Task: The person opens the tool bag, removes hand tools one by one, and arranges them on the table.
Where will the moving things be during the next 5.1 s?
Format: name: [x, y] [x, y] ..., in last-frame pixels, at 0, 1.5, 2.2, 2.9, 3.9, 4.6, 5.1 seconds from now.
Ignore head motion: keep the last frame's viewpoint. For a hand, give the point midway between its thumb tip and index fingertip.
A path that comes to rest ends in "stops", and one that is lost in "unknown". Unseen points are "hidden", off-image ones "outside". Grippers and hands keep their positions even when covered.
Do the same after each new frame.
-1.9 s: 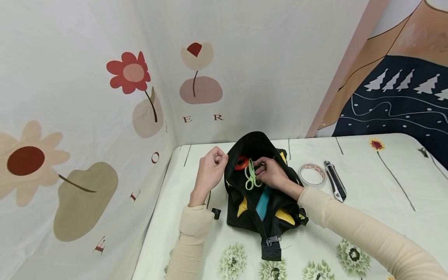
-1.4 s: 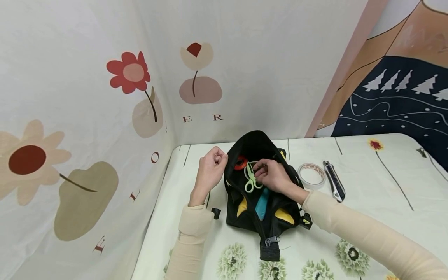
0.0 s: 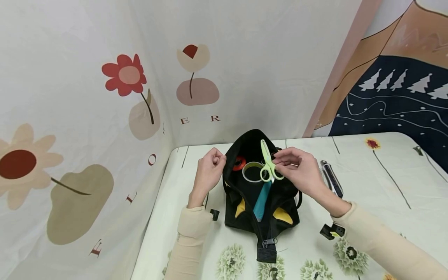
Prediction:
light green scissors: [269, 163] [341, 166] [350, 175] [347, 180] stops
right hand: [271, 163] [344, 168] [353, 176] [347, 180] [347, 175] [320, 163] [294, 161]

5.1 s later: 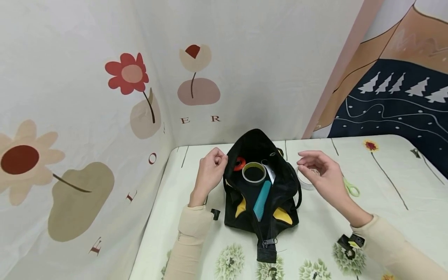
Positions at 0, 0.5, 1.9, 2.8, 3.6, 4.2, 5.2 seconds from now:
white tape roll with yellow core: [254, 172] [254, 172] [254, 171] [253, 173] [254, 173] [255, 178] [266, 162]
right hand: [295, 162] [267, 159] [244, 170] [245, 179] [247, 178] [249, 177] [265, 169]

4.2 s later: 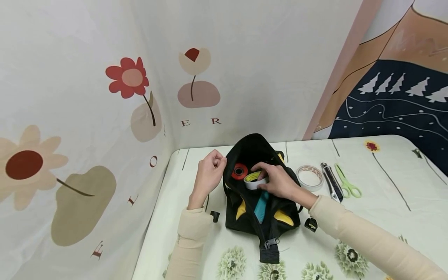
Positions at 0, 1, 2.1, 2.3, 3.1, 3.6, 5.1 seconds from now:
white tape roll with yellow core: [255, 180] [267, 164] [329, 156] [338, 158] [365, 159] [367, 164] [361, 174]
right hand: [249, 179] [266, 170] [328, 164] [336, 166] [359, 166] [362, 170] [355, 179]

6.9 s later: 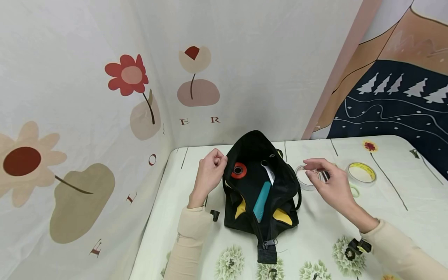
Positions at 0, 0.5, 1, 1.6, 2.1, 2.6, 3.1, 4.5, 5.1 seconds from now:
right hand: [300, 167] [277, 165] [257, 153] [240, 147] [233, 153] [233, 159] [233, 165] [232, 173] [232, 173]

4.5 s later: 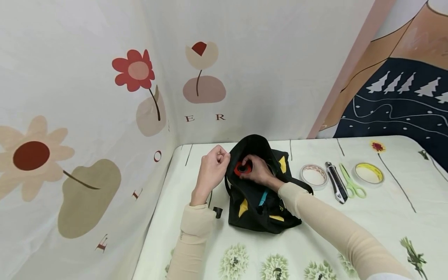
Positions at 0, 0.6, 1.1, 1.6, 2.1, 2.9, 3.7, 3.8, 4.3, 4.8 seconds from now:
red tape roll: [243, 168] [243, 168] [247, 164] [251, 165] [251, 166] [267, 158] [309, 152] [314, 153] [341, 158] [365, 164]
right hand: [237, 171] [237, 172] [239, 167] [244, 168] [245, 169] [263, 163] [306, 157] [311, 157] [337, 161] [360, 167]

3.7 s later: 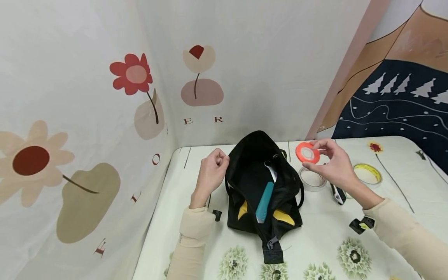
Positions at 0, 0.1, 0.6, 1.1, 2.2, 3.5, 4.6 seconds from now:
red tape roll: [307, 153] [312, 155] [339, 159] [363, 164] [397, 173] [393, 177] hidden
right hand: [304, 158] [310, 158] [336, 162] [359, 168] [397, 174] [391, 180] [360, 156]

